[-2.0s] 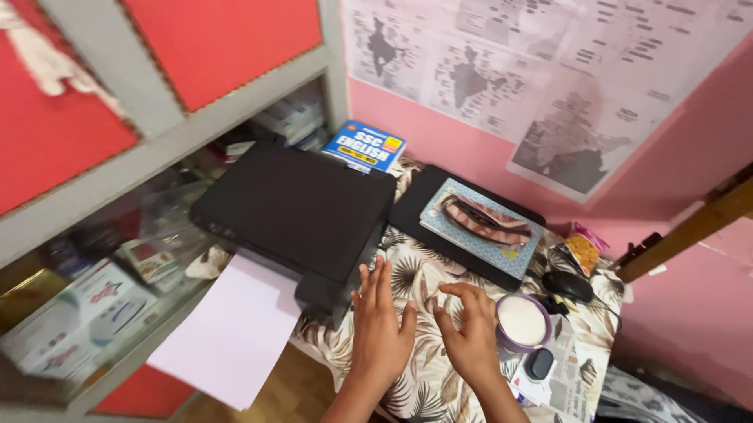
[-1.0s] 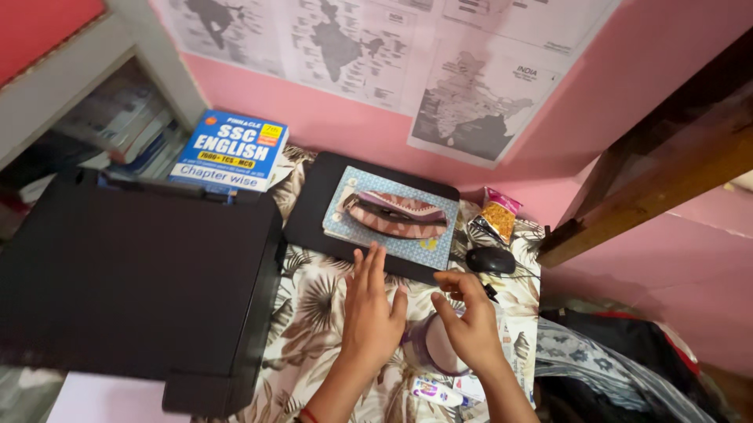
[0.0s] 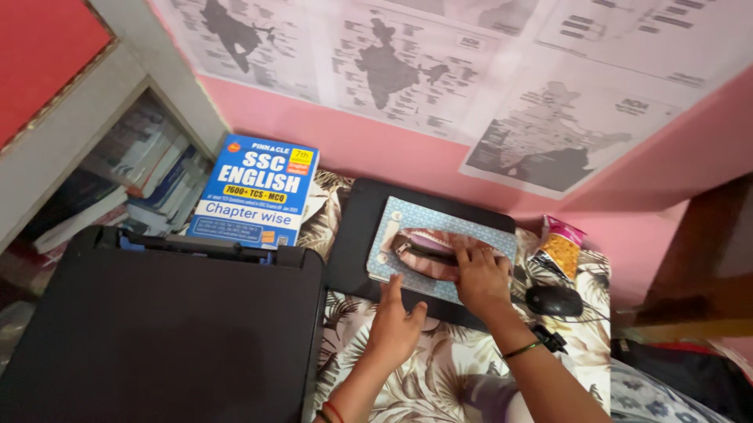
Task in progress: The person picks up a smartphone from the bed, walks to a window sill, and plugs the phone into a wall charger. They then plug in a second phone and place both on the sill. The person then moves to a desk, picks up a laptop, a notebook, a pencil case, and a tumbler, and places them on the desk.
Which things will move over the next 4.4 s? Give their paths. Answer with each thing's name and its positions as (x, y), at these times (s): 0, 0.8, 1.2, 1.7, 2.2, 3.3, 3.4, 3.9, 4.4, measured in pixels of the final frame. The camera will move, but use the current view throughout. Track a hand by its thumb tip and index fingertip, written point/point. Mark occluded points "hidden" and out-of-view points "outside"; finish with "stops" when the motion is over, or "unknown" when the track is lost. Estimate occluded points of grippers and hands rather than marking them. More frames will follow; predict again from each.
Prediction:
pink patterned pencil case: (438, 254) (434, 255) (434, 255) (434, 255) (434, 255) (439, 236) (444, 234) (449, 242) (473, 259)
light blue patterned notebook: (438, 253) (438, 253) (438, 253) (438, 253) (438, 253) (438, 253) (438, 253) (442, 250) (455, 271)
black printer: (165, 335) (165, 335) (198, 349) (192, 342) (185, 352) (176, 383) stops
left hand: (424, 304)/(397, 274) (188, 413)/(168, 387) outside outside outside (374, 285)/(355, 258) (374, 268)/(356, 242) (400, 257)/(375, 243) (397, 292)/(370, 286)
right hand: (459, 281)/(457, 238) (349, 343)/(358, 289) (305, 355)/(329, 326) (287, 358)/(293, 354) (277, 387)/(288, 367) (435, 283)/(467, 255) (442, 276)/(480, 246) (457, 270)/(496, 266) (495, 280)/(500, 286)

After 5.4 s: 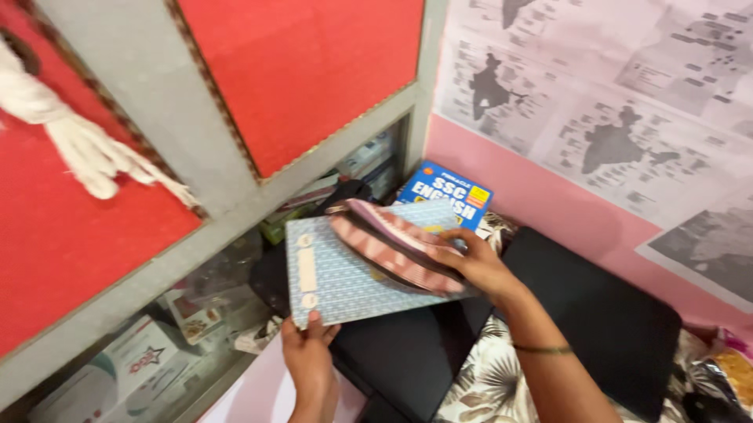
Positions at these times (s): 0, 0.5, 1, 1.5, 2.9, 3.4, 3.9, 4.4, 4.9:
pink patterned pencil case: (394, 247) (310, 238) stops
light blue patterned notebook: (371, 264) (308, 266) (288, 253) stops
purple tumbler with white top: outside outside outside outside (502, 246) (442, 203) (429, 210) stops
left hand: (312, 311)/(310, 308) (292, 334)/(291, 331) (358, 336)/(318, 333) outside (522, 250)/(500, 207) (452, 202)/(430, 184) (553, 287)/(542, 246) (530, 372)/(530, 337) (525, 387)/(527, 340)
right hand: (433, 250)/(440, 241) (463, 237)/(438, 233) (583, 384)/(599, 368) outside (514, 268)/(558, 225) (447, 226)/(472, 193) (554, 300)/(567, 282) (678, 398)/(693, 372) (678, 372)/(700, 366)

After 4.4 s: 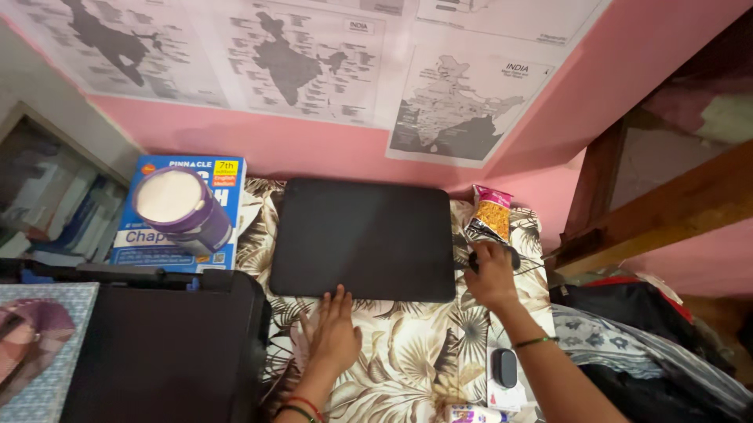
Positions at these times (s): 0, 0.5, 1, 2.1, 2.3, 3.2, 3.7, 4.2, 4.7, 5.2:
dark earbuds case: (504, 368) (504, 368) (504, 368) (496, 366) (479, 359) stops
newspaper packet with red-dotted white card: (515, 370) (515, 370) (515, 370) (528, 386) (543, 394) (683, 408) outside outside (711, 413) hidden
blue and white patterned scarf: (641, 358) (641, 358) (641, 358) (641, 358) (641, 358) (641, 358) outside (727, 390) (742, 379) outside
pink and orange snack packet: (492, 211) (500, 212) (530, 219) stops
left hand: (356, 330)/(346, 294) (361, 344)/(345, 297) (365, 347)/(348, 301) (510, 386)/(497, 363) (490, 389)/(495, 366) (629, 417)/(612, 397) (665, 378)/(668, 370) (635, 364)/(636, 338) (697, 415)/(694, 411) (678, 393)/(671, 367)
right hand: (471, 270)/(472, 242) (468, 242)/(481, 226) (514, 306)/(522, 282) (515, 401)/(535, 383) (538, 407)/(547, 393) (634, 421)/(630, 393) outside/(725, 380) outside/(703, 421) (692, 390)/(685, 398) (697, 384)/(693, 367)

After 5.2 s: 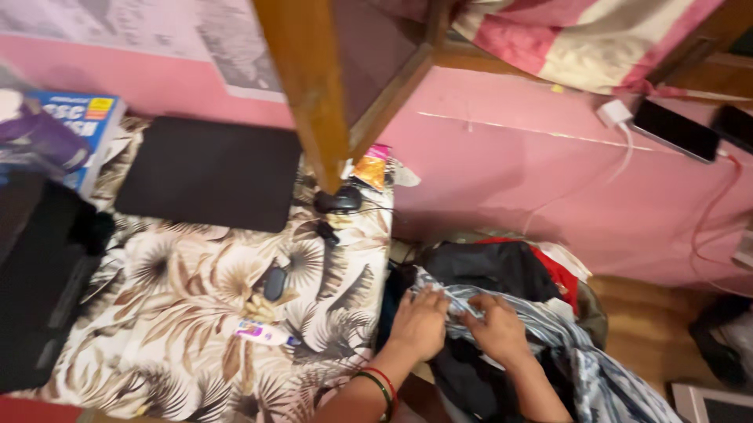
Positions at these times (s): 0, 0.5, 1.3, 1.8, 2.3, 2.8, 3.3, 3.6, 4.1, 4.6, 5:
purple tumbler with white top: (41, 139) (41, 139) (41, 139) (41, 139) (41, 139) (41, 139) (41, 139) (41, 139) (41, 139) (27, 119) (65, 123)
white glue bottle with blue cap: (265, 334) (265, 334) (265, 334) (265, 334) (270, 338) (235, 331) (131, 308) (46, 258) outside outside outside
dark earbuds case: (274, 282) (274, 280) (274, 276) (326, 302) (326, 300) (316, 301) (316, 301) (316, 301) hidden hidden hidden
small black clip: (327, 233) (327, 233) (334, 260) (348, 269) (342, 272) (336, 276) (336, 276) (336, 276) hidden hidden hidden
blue and white patterned scarf: (535, 323) (466, 316) (466, 316) (466, 316) (466, 316) (466, 316) (466, 316) (466, 316) hidden hidden hidden
left hand: (440, 320)/(445, 298) (288, 302)/(285, 277) (280, 303)/(285, 269) (331, 324)/(332, 283) (264, 340)/(282, 321) (231, 340)/(236, 326) (151, 314)/(133, 289) (62, 250)/(48, 241) outside (1, 153)/outside (37, 153)/outside
right hand: (465, 315)/(473, 302) (332, 269)/(331, 249) (329, 267)/(330, 256) (347, 280)/(353, 266) (329, 287)/(335, 263) (258, 332)/(267, 316) (235, 298)/(239, 293) (185, 282)/(193, 276) (6, 156)/(7, 128) (5, 141)/(14, 75) (29, 141)/(54, 88)

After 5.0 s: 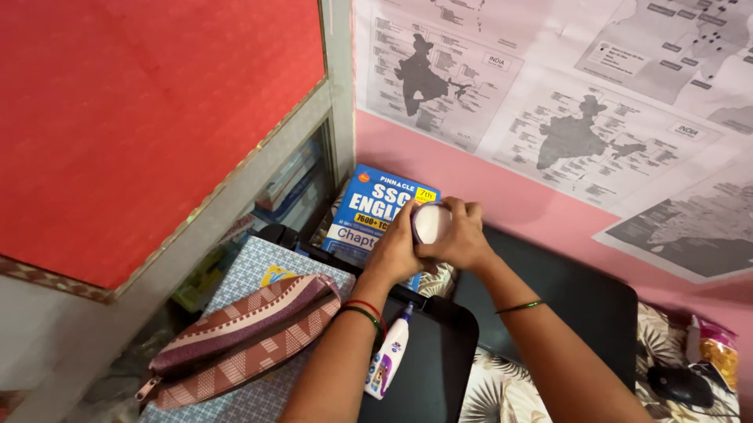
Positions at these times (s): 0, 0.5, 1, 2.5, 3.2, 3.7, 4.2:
purple tumbler with white top: (431, 227) (438, 232) (436, 232) (443, 236) (469, 226) (479, 260) (502, 309)
left hand: (436, 272)/(408, 198) (436, 274)/(412, 212) (435, 274)/(411, 223) (435, 277)/(410, 228) (433, 245)/(426, 200) (457, 255)/(442, 227) (499, 302)/(493, 284)
right hand: (421, 251)/(448, 198) (427, 254)/(452, 202) (428, 256)/(448, 202) (436, 259)/(455, 204) (451, 248)/(507, 190) (496, 259)/(500, 225) (539, 315)/(521, 301)

